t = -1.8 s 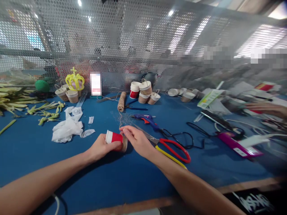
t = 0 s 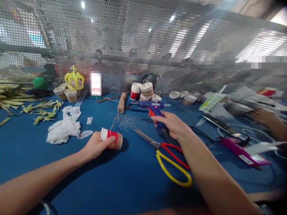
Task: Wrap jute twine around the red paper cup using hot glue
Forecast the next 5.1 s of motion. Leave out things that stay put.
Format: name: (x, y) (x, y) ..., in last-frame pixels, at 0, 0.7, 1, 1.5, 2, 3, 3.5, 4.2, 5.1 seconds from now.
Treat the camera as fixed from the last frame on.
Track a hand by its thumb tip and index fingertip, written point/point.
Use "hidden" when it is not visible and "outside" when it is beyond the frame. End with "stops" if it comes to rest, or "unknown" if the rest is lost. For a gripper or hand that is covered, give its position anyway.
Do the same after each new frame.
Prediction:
blue hot glue gun: (153, 108) (150, 126) (144, 135) (142, 138) (142, 141) (142, 144) (142, 145) (142, 138) (144, 139)
left hand: (116, 137)/(112, 144) (115, 135)/(111, 142) (114, 135)/(112, 142) (114, 133)/(115, 138) (115, 133)/(118, 135) (114, 133)/(116, 137) (115, 133)/(116, 138) (114, 137)/(115, 143) (114, 138)/(116, 142)
right hand: (150, 117)/(152, 119) (139, 135)/(140, 136) (136, 144)/(147, 154) (135, 144)/(144, 153) (136, 147)/(136, 148) (137, 151)/(136, 146) (137, 149)/(136, 145) (136, 142)/(137, 146) (139, 143)/(142, 150)

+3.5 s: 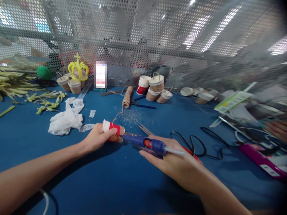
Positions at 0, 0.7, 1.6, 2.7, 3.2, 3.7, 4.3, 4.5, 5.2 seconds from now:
blue hot glue gun: (148, 144) (149, 137) (151, 138) (150, 142) (151, 136) (152, 133) (151, 133) (148, 132) (151, 137)
left hand: (118, 129)/(120, 134) (118, 133)/(118, 139) (118, 134)/(120, 138) (119, 130)/(122, 132) (118, 134)/(118, 141) (118, 135)/(114, 143) (118, 136)/(113, 144) (118, 136)/(113, 144) (118, 132)/(119, 137)
right hand: (142, 149)/(141, 144) (142, 141)/(143, 145) (145, 142)/(148, 150) (145, 150)/(141, 148) (143, 142)/(149, 150) (142, 140)/(157, 153) (142, 140)/(149, 151) (140, 139)/(149, 152) (142, 144)/(155, 156)

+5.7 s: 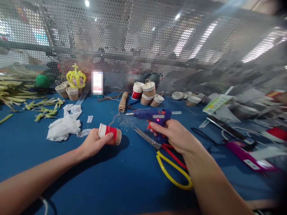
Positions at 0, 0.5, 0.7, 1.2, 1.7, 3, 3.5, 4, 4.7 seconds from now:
red paper cup: (110, 134) (108, 133) (108, 134) (114, 141) (113, 142) (113, 143) (113, 144) (113, 144) (113, 137)
blue hot glue gun: (154, 116) (150, 116) (148, 119) (151, 123) stops
jute twine strand: (114, 118) (114, 118) (114, 118) (117, 121) (125, 126) (122, 125) (122, 125) (121, 125) (114, 123)
left hand: (114, 133)/(113, 139) (112, 132)/(110, 138) (112, 133)/(111, 139) (117, 144)/(110, 151) (118, 138)/(113, 145) (116, 145)/(113, 151) (116, 147)/(112, 153) (115, 146)/(111, 153) (115, 146)/(118, 145)
right hand: (147, 122)/(150, 127) (147, 119)/(146, 119) (147, 119)/(148, 122) (112, 127)/(111, 131) (123, 122)/(122, 127) (120, 129)/(120, 134) (120, 130)/(120, 135) (119, 131)/(120, 136) (122, 139)/(117, 130)

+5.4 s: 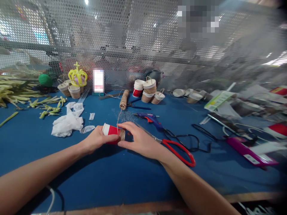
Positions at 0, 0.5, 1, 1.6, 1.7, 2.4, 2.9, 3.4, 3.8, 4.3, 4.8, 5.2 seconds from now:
blue hot glue gun: (152, 118) (152, 118) (149, 116) (152, 108) (151, 112) (142, 133) (142, 135) (142, 135) (145, 133) (146, 132) stops
left hand: (119, 136)/(116, 137) (118, 133)/(111, 139) (117, 132)/(109, 139) (116, 132)/(107, 139) (116, 132)/(107, 139) (115, 128)/(116, 135) (115, 128)/(115, 135) (116, 128)/(116, 135) (118, 129)/(120, 134) (117, 131)/(119, 135) (116, 132)/(117, 138) (116, 134)/(113, 141)
right hand: (119, 143)/(116, 126) (117, 146)/(113, 130) (149, 118)/(149, 117) (147, 117)/(149, 119) (144, 120)/(145, 123) (138, 140)/(150, 149) (140, 141)/(148, 147) (140, 140)/(149, 147) (143, 138)/(149, 147) (143, 137)/(151, 147) (142, 138)/(154, 149) (142, 137)/(154, 148)

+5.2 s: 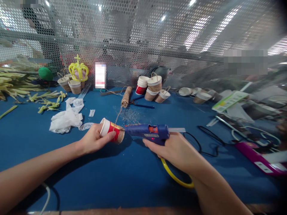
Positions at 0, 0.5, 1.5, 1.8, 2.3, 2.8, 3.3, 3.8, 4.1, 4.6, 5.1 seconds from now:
blue hot glue gun: (150, 132) (150, 133) (145, 138) (144, 139) (149, 132) (148, 130) (149, 130) (155, 125) (160, 105) (150, 115) (156, 117)
jute twine strand: (118, 115) (118, 115) (118, 115) (118, 115) (118, 115) (118, 115) (118, 115) (118, 115) (118, 115) (118, 115) (120, 122)
left hand: (115, 133)/(112, 141) (115, 133)/(113, 140) (116, 128)/(119, 132) (116, 127)/(119, 132) (115, 132)/(111, 140) (115, 133)/(111, 142) (115, 132)/(107, 141) (115, 131)/(109, 139) (115, 130)/(112, 136) (116, 131)/(111, 139) (117, 135)/(111, 143)
right hand: (144, 139)/(157, 151) (144, 139)/(157, 152) (142, 142)/(151, 151) (141, 143)/(146, 149) (143, 138)/(154, 149) (142, 137)/(155, 148) (143, 138)/(156, 151) (145, 136)/(151, 140) (154, 111)/(156, 116) (146, 113)/(155, 119) (117, 121)/(116, 123)

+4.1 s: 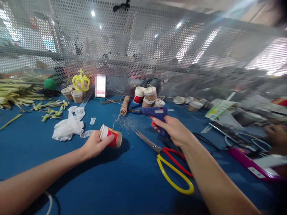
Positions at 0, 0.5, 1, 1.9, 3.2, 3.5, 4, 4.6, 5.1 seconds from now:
red paper cup: (111, 137) (111, 138) (114, 143) (116, 147) (115, 146) (115, 146) (116, 145) (114, 139) (114, 142)
blue hot glue gun: (154, 113) (147, 122) (152, 125) stops
jute twine strand: (116, 121) (116, 121) (120, 129) (124, 133) (124, 128) (124, 127) (123, 125) (119, 124) (119, 124)
left hand: (115, 137)/(112, 143) (115, 138)/(111, 146) (117, 142)/(111, 150) (119, 142)/(114, 149) (118, 144)/(115, 151) (119, 143)/(117, 151) (120, 143)/(118, 150) (117, 139)/(121, 144) (119, 137)/(117, 143)
right hand: (150, 119)/(152, 123) (143, 121)/(151, 127) (116, 129)/(116, 130) (123, 128)/(123, 132) (121, 132)/(123, 137) (122, 132)/(122, 137) (122, 132)/(123, 138) (124, 135)/(122, 134) (119, 150)/(118, 132)

